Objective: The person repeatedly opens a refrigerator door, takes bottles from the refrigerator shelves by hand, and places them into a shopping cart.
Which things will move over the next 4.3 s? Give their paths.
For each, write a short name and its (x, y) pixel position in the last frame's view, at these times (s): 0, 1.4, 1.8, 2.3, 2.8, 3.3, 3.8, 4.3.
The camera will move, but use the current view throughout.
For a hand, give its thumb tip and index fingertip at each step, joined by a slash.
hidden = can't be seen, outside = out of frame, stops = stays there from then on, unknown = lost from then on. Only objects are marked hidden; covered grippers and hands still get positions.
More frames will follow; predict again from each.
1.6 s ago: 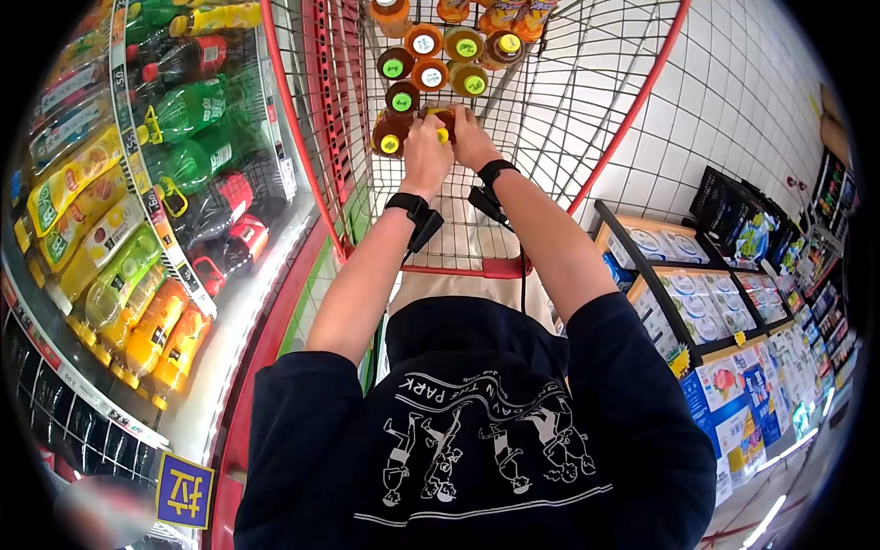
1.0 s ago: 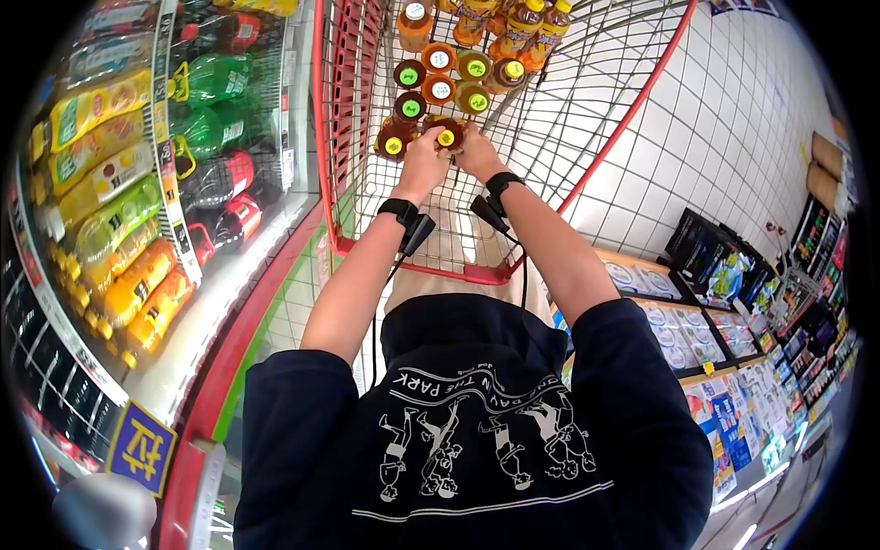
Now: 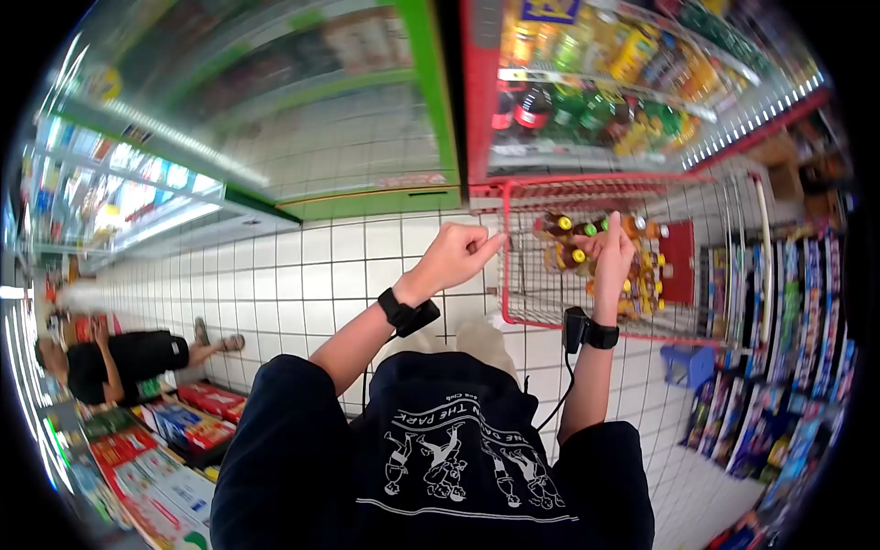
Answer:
green-framed glass refrigerator door: (282, 103) (282, 103) (282, 103) (282, 103) (261, 31) (262, 53) (256, 80) (213, 128)
left hand: (499, 239)/(472, 259) (180, 299)/(189, 306) (186, 227)/(190, 225) (148, 168)/(141, 169) (148, 143)/(151, 144) (150, 142)/(153, 144) (152, 142)/(157, 146) (137, 184)/(143, 184)
right hand: (619, 214)/(600, 246) (196, 195)/(213, 201) (206, 155)/(214, 165) (181, 145)/(187, 147) (159, 161)/(164, 159) (160, 182)/(166, 181) (177, 192)/(184, 192) (168, 250)/(176, 248)

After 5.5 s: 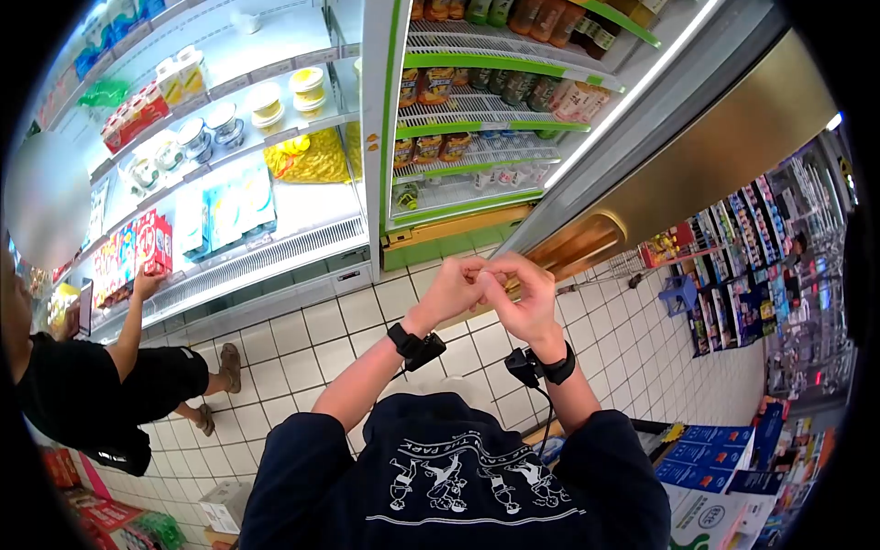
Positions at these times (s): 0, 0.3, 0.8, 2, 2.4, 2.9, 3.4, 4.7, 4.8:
large iced tea bottle with yellow cap: (435, 85) (435, 85) (435, 85) (435, 85) (435, 85) (425, 86) (438, 91) (519, 125) (522, 135)
green-framed glass refrigerator door: (674, 158) (691, 190) (704, 249) (671, 172) stops
left hand: (498, 283)/(503, 277) (528, 315)/(531, 305) (587, 353)/(592, 344) (461, 108)/(458, 115) (430, 94)/(420, 96) (429, 101)/(423, 102) (435, 102)/(422, 98) (523, 145)/(508, 108) (527, 151)/(512, 116)
right hand: (481, 284)/(486, 274) (506, 312)/(514, 305) (580, 336)/(590, 332) (508, 115)/(507, 112) (444, 86)/(447, 78) (442, 95)/(443, 88) (439, 91)/(443, 79) (525, 137)/(523, 104) (527, 146)/(530, 113)

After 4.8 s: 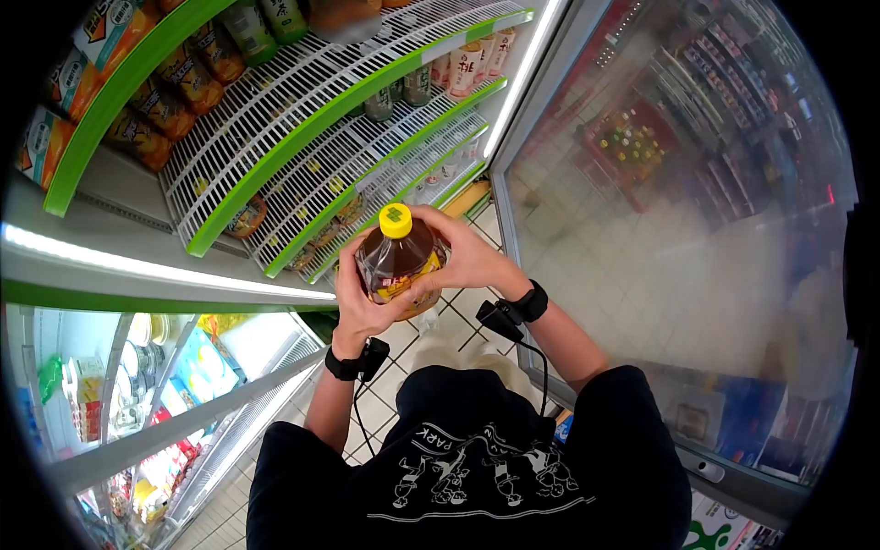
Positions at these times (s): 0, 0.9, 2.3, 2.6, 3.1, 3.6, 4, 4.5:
large iced tea bottle with yellow cap: (400, 264) (352, 474) outside outside (647, 444) (686, 295) (698, 255) (717, 228)
left hand: (418, 290)/(371, 233) (340, 480)/(305, 445) outside outside/(487, 539) (646, 473)/(629, 411) (689, 311)/(672, 258) (700, 266)/(686, 225) (719, 244)/(712, 214)
right hand: (412, 297)/(396, 210) (359, 481)/(334, 425) outside/(416, 549) outside/(546, 522) (637, 464)/(659, 398) (681, 312)/(691, 265) (698, 263)/(702, 233) (717, 239)/(716, 210)

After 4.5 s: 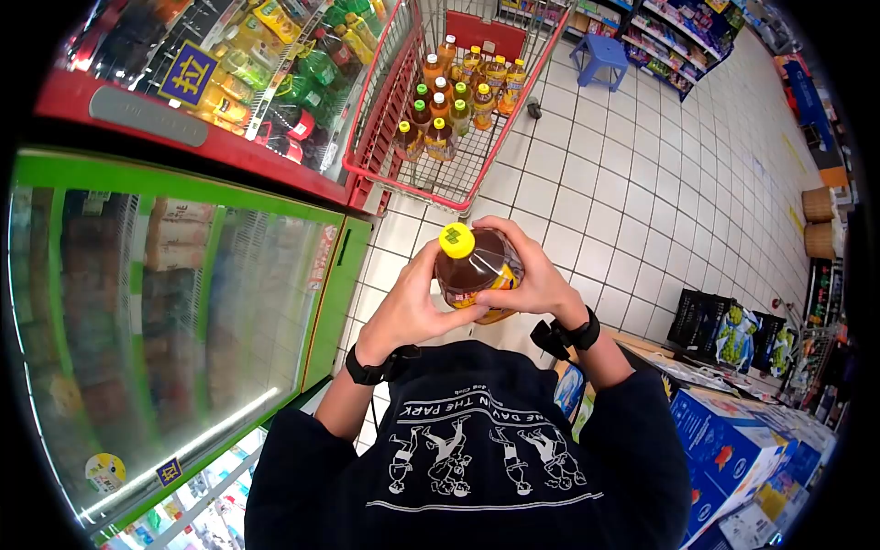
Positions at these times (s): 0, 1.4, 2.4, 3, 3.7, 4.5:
large iced tea bottle with yellow cap: (477, 272) (417, 136) (424, 160) stops
left hand: (482, 312)/(462, 243) (436, 149)/(413, 134) (435, 170)/(416, 157) (428, 171)/(409, 159) (391, 135)/(392, 137) (348, 388)/(353, 381)
right hand: (476, 302)/(476, 224) (429, 142)/(408, 131) (434, 162)/(414, 152) (438, 155)/(426, 152) (381, 109)/(384, 116) (340, 332)/(369, 313)

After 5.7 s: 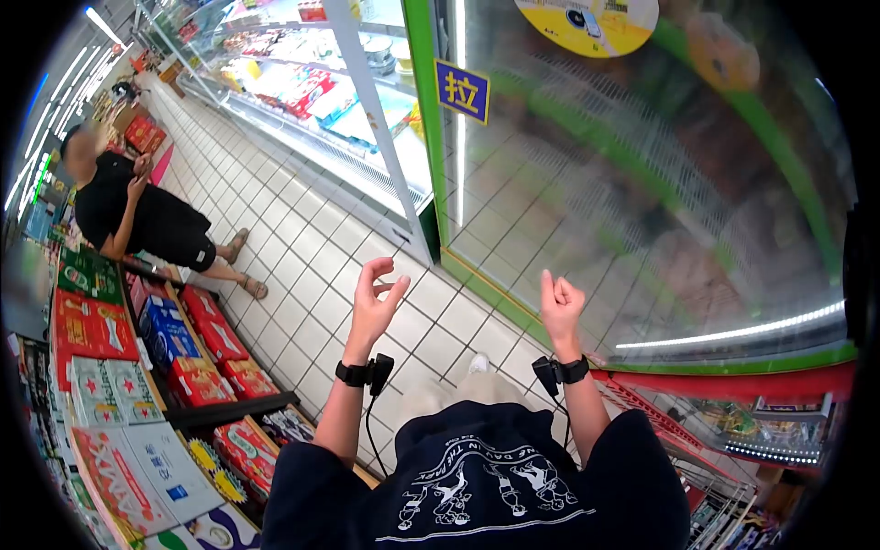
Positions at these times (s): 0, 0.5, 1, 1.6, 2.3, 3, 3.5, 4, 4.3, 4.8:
green-framed glass refrigerator door: (633, 192) (633, 192) (659, 193) (660, 202) (611, 184) (551, 231) (550, 243) (537, 521) outside outside
left hand: (405, 279)/(392, 262) (439, 151)/(406, 117) (449, 116)/(437, 109) (450, 117)/(436, 109) (398, 161)/(390, 148) (309, 238)/(329, 235) (311, 285)/(335, 284) (306, 356)/(321, 358) (309, 414)/(329, 417) (323, 504)/(343, 504)
right hand: (544, 274)/(562, 302) (488, 181)/(499, 196) (457, 150)/(477, 146) (467, 168)/(502, 163) (487, 192)/(511, 200) (385, 341)/(404, 339) (272, 306)/(278, 318) (289, 401)/(303, 433) (296, 458)/(324, 482) (327, 514)/outside

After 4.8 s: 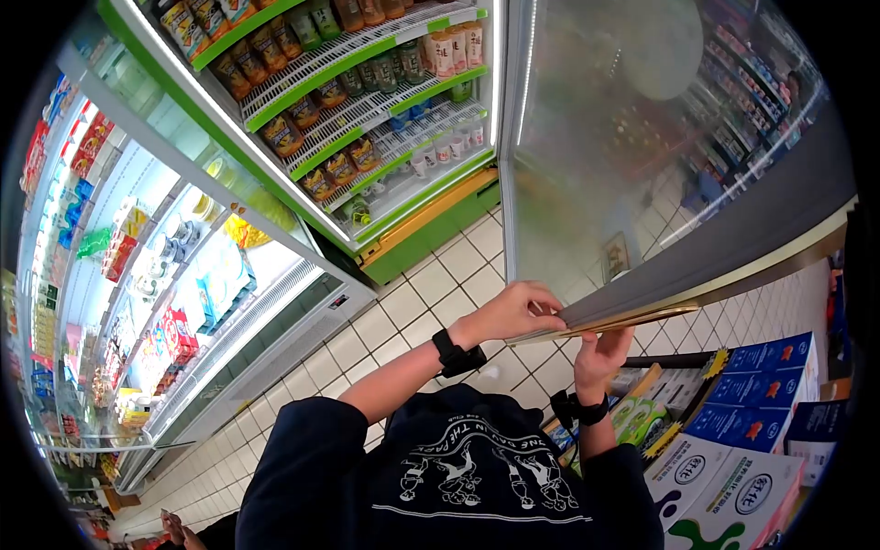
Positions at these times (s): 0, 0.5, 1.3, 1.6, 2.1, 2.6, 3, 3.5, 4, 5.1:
large iced tea bottle with yellow cap: (282, 135) (282, 135) (282, 135) (282, 135) (273, 136) (280, 138) (301, 130) (291, 135) (300, 131) (376, 141)
green-framed glass refrigerator door: (660, 179) (683, 205) (592, 111) (494, 46) stops
left hand: (564, 327)/(565, 310) (594, 336)/(606, 301) (353, 152)/(343, 158) (293, 125)/(278, 132) (286, 135)/(279, 142) (292, 136)/(285, 144) (302, 115)/(294, 118) (289, 133)/(286, 125) (289, 126)/(287, 116) (355, 118)/(370, 117)
right hand: (578, 330)/(622, 306) (647, 324)/(672, 313) (517, 222)/(527, 226) (382, 130)/(389, 129) (303, 134)/(304, 141) (302, 144)/(303, 148) (310, 139)/(311, 137) (317, 149)/(319, 135) (316, 147)/(315, 112) (391, 166)/(390, 121)

